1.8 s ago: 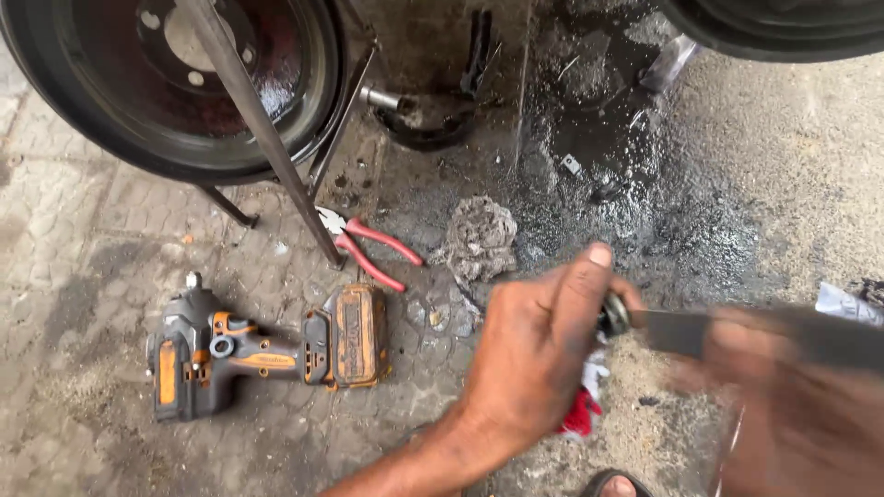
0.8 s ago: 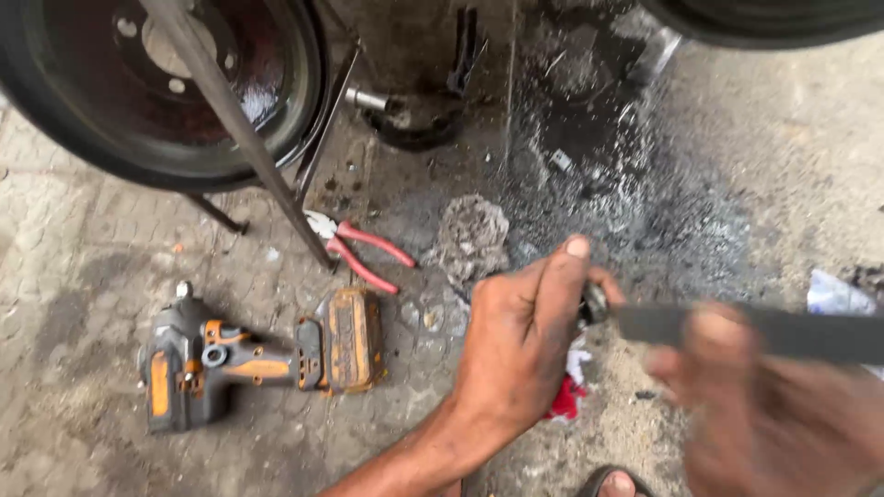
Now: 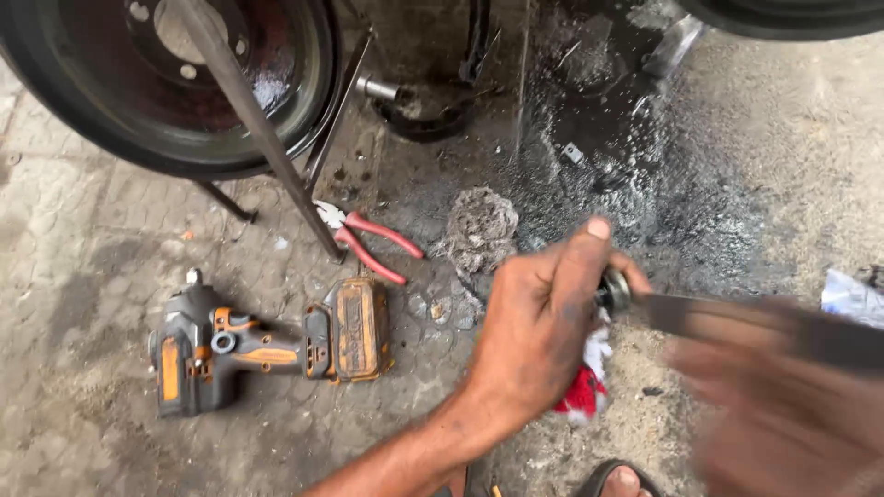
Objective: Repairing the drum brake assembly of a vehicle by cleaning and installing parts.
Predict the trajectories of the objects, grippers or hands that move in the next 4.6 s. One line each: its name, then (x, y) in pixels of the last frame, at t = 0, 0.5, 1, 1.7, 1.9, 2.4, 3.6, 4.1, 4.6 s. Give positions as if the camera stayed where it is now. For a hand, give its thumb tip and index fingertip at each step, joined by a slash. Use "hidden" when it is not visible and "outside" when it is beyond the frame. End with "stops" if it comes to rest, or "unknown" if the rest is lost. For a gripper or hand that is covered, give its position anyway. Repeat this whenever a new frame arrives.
flat steel blade: (767, 329) hidden hidden (772, 344) (771, 337) (776, 350) (780, 320) (698, 414) outside
small metal piston: (613, 290) (600, 287) (609, 301) (614, 310) (607, 306) (607, 313) (627, 309) (620, 311) (615, 312)
red and white rag: (586, 380) (578, 382) (580, 378) (578, 386) (575, 380) hidden hidden (520, 406) (597, 421)
left hand: (586, 231)/(633, 301) (578, 230)/(629, 303) (604, 246)/(637, 300) (616, 255)/(636, 293) (610, 255)/(629, 291) (613, 261)/(623, 287) (613, 259)/(626, 289) (559, 311)/(569, 316) (633, 346)/(621, 306)

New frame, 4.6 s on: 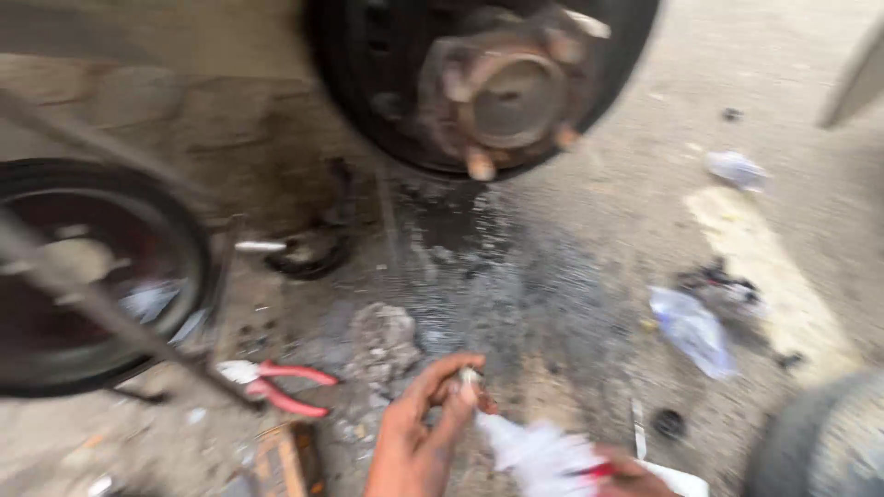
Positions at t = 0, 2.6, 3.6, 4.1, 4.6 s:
small metal piston: (468, 378) (684, 90) hidden hidden hidden
red and white rag: (546, 457) (861, 245) hidden hidden hidden
left hand: (487, 402)/(474, 369) outside/(628, 28) unknown
right hand: (615, 483)/(606, 454) (704, 357)/(661, 252) outside outside outside/(685, 4)

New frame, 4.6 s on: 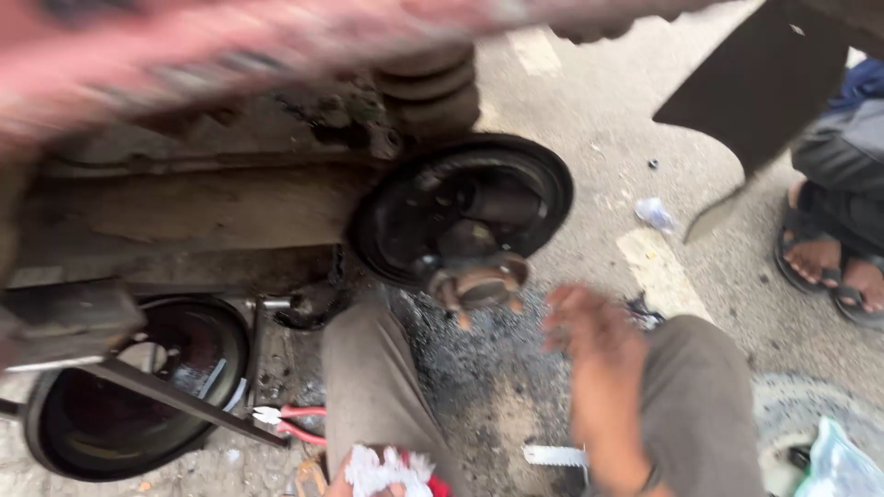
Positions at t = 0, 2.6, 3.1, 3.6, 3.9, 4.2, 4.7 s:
blue parts packet with orange label: hidden (472, 459) (481, 422) (494, 372) outside outside (540, 453)
long red-handled screwdriver: hidden hidden hidden (618, 494) (742, 446) (681, 423) (693, 432)
right hand: (563, 314)/(553, 306) (845, 428)/(817, 402) unknown

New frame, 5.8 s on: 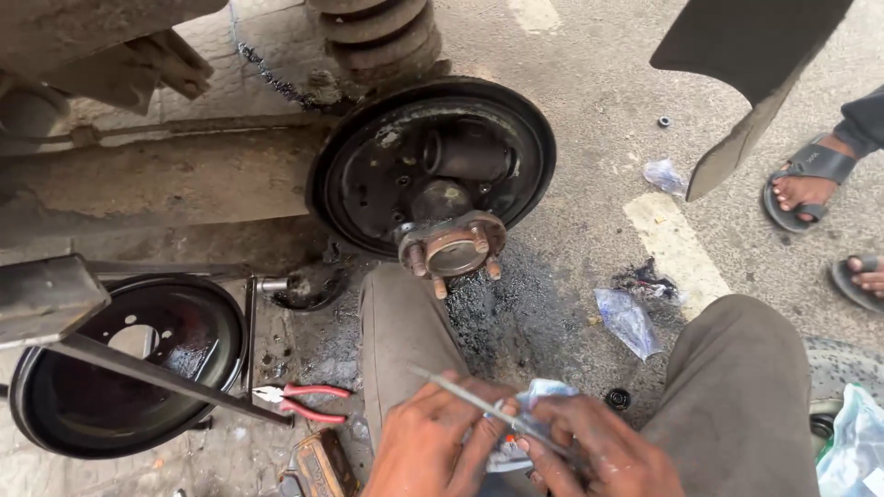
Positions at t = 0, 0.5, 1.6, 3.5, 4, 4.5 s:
blue parts packet with orange label: (525, 425) (511, 435) (621, 363) (600, 369) stops
long red-handled screwdriver: (514, 421) hidden hidden hidden (666, 290) (632, 141)
left hand: (505, 414)/(509, 393) (488, 393)/(484, 392) (613, 394)/(594, 370) (539, 134)/(511, 65) (539, 175)/(522, 62) (541, 177)/(520, 43)
right hand: (535, 449)/(531, 422) (540, 470)/(547, 481) (748, 384)/(749, 370) unknown

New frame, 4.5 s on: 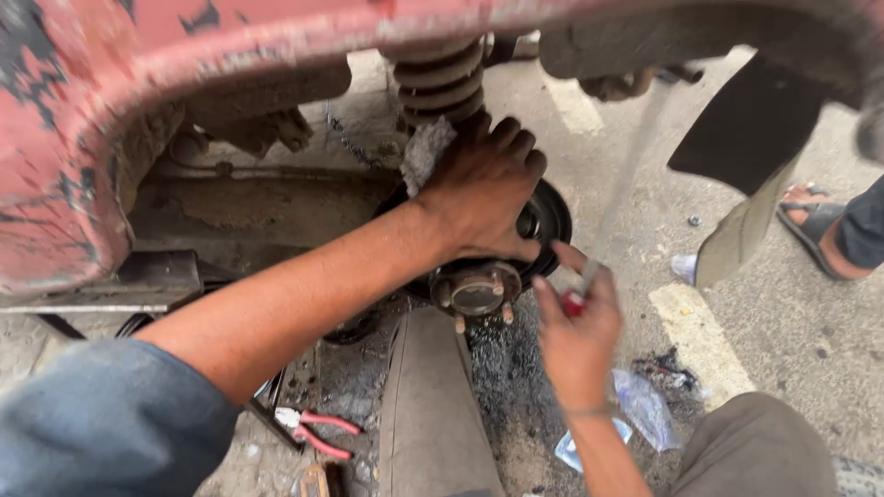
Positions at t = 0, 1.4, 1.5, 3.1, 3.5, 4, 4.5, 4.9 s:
red and white rag: (425, 152) hidden hidden (355, 457) stops
long red-handled screwdriver: (604, 235) (570, 191) (578, 194) (596, 390) (577, 379) (575, 384) (631, 380) (594, 361)
right hand: (535, 286)/(558, 255) (516, 231)/(529, 222) (522, 227)/(532, 226) (626, 470)/(610, 449) (625, 456)/(595, 423) (610, 450)/(594, 421) (673, 446)/(659, 407) (616, 437)/(613, 387)

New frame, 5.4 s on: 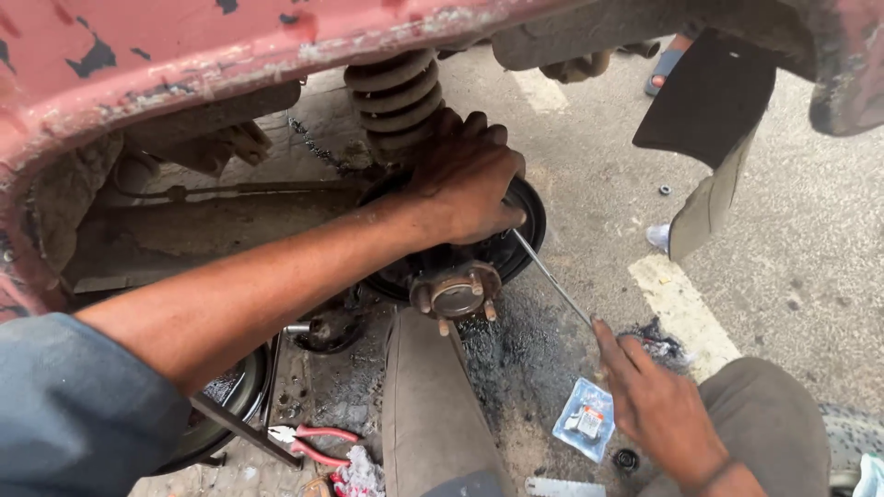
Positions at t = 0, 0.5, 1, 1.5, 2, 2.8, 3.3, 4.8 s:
long red-handled screwdriver: (586, 319) (599, 267) (618, 332) (635, 378) (637, 379) (647, 352) (642, 355) (486, 214)
left hand: (517, 225)/(507, 190) (511, 218)/(513, 192) (511, 211)/(513, 201) (538, 226)/(527, 188) (530, 239)/(505, 190) (535, 244)/(515, 197) (529, 227)/(517, 195) (326, 482)/(314, 456)
right hand: (611, 380)/(599, 322) (646, 312)/(608, 263) (672, 418)/(652, 356) (681, 436)/(670, 397) (690, 455)/(679, 413) (718, 440)/(700, 396) (690, 434)/(676, 384) (482, 242)/(496, 202)

